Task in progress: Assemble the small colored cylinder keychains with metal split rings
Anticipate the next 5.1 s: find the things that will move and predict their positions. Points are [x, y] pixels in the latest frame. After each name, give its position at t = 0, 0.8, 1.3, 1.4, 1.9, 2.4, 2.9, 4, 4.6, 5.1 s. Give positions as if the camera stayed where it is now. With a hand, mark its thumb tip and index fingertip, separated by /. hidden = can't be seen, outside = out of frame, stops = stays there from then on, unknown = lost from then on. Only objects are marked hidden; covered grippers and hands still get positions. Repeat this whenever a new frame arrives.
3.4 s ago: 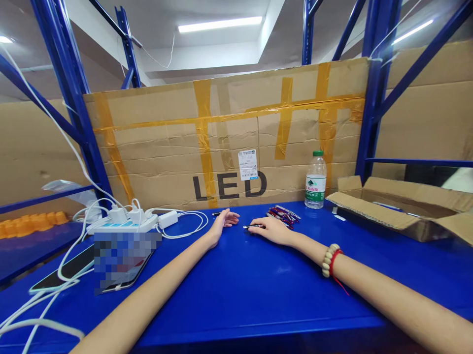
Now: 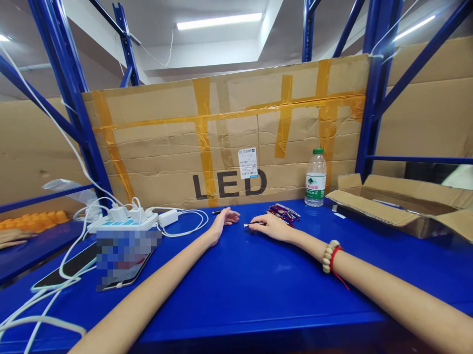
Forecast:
left hand: [230, 207]/[240, 216] [230, 207]/[240, 216] [230, 207]/[239, 216] [230, 207]/[240, 216] [230, 207]/[240, 216] [230, 207]/[241, 216] [230, 217]/[235, 218] [222, 219]/[218, 213] [223, 219]/[221, 212] [221, 219]/[222, 217]
right hand: [248, 225]/[248, 231] [249, 225]/[248, 230] [248, 225]/[248, 230] [247, 226]/[249, 231] [247, 228]/[250, 233] [248, 223]/[249, 232] [254, 224]/[253, 222] [267, 220]/[262, 217] stops

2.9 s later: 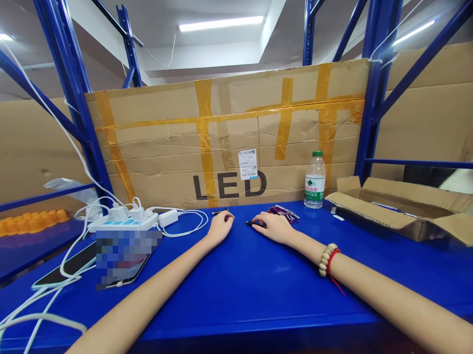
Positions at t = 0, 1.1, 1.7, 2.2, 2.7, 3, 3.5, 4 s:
black cylinder keychain with split ring: [217, 213] [217, 213] [217, 213] [219, 214] [236, 221] [248, 229] [246, 230] [246, 226]
left hand: [230, 218]/[235, 219] [222, 220]/[218, 214] [223, 220]/[221, 213] [221, 219]/[222, 218] [233, 225]/[238, 225] [238, 226]/[240, 228] [237, 224]/[241, 224] [236, 223]/[237, 222]
right hand: [254, 225]/[252, 223] [266, 221]/[262, 218] [266, 220]/[260, 219] [266, 220]/[260, 219] [265, 219]/[259, 219] [259, 218]/[254, 218] [252, 228]/[249, 228] [257, 221]/[253, 223]

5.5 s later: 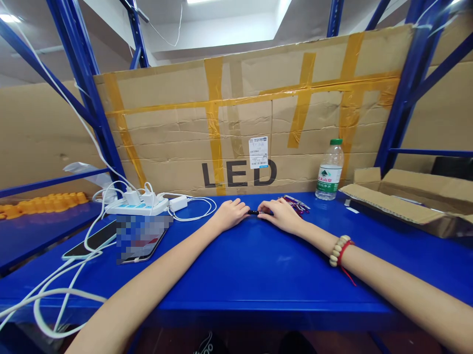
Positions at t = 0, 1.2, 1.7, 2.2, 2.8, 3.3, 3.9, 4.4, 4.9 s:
black cylinder keychain with split ring: [253, 212] [262, 207] [269, 207] [265, 212] stops
left hand: [250, 213]/[244, 212] [241, 199]/[247, 201] [241, 200]/[248, 202] [244, 201]/[250, 204] [244, 202]/[251, 205] [244, 202]/[251, 205] [245, 202]/[251, 205] [243, 200]/[250, 204] [237, 196]/[249, 203]
right hand: [259, 215]/[259, 213] [262, 209]/[258, 206] [260, 205]/[255, 206] [259, 214]/[255, 214] stops

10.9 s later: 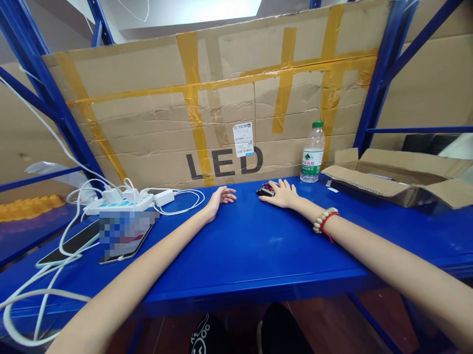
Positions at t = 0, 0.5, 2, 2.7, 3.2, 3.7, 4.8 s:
bunch of colored cylinder keychains: [271, 191] [270, 190] [246, 205] [225, 198] [224, 197] [213, 195] [213, 195]
left hand: [227, 186]/[237, 192] [227, 186]/[236, 192] [253, 212]/[250, 190] [233, 197]/[221, 192] [231, 200]/[225, 195] [236, 202]/[237, 203] [238, 196]/[239, 197]
right hand: [259, 196]/[269, 183] [261, 195]/[269, 184] [246, 221]/[238, 200] [247, 205]/[244, 201] [248, 204]/[244, 202] [244, 207]/[239, 204] [242, 197]/[240, 200]

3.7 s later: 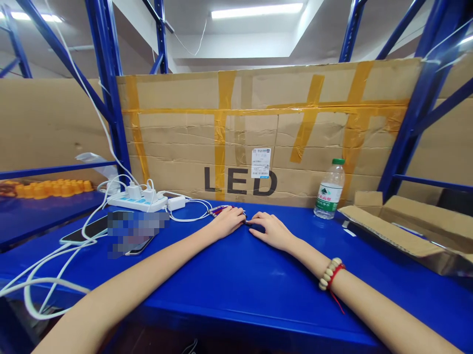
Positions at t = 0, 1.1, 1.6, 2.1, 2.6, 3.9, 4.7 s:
small cylinder keychain with split ring: [247, 222] [247, 218] [248, 216] [244, 217] [244, 217] [252, 216] [251, 214]
left hand: [244, 222]/[244, 223] [247, 217]/[248, 218] [247, 219]/[249, 216] [248, 217]/[249, 218] [247, 216]/[246, 220] [250, 217]/[250, 221] [250, 218]/[255, 217]
right hand: [250, 230]/[246, 225] [251, 219]/[248, 221] [256, 215]/[253, 215] [256, 216]/[256, 213] [250, 223]/[248, 217] [253, 219]/[254, 224] [260, 209]/[256, 214]

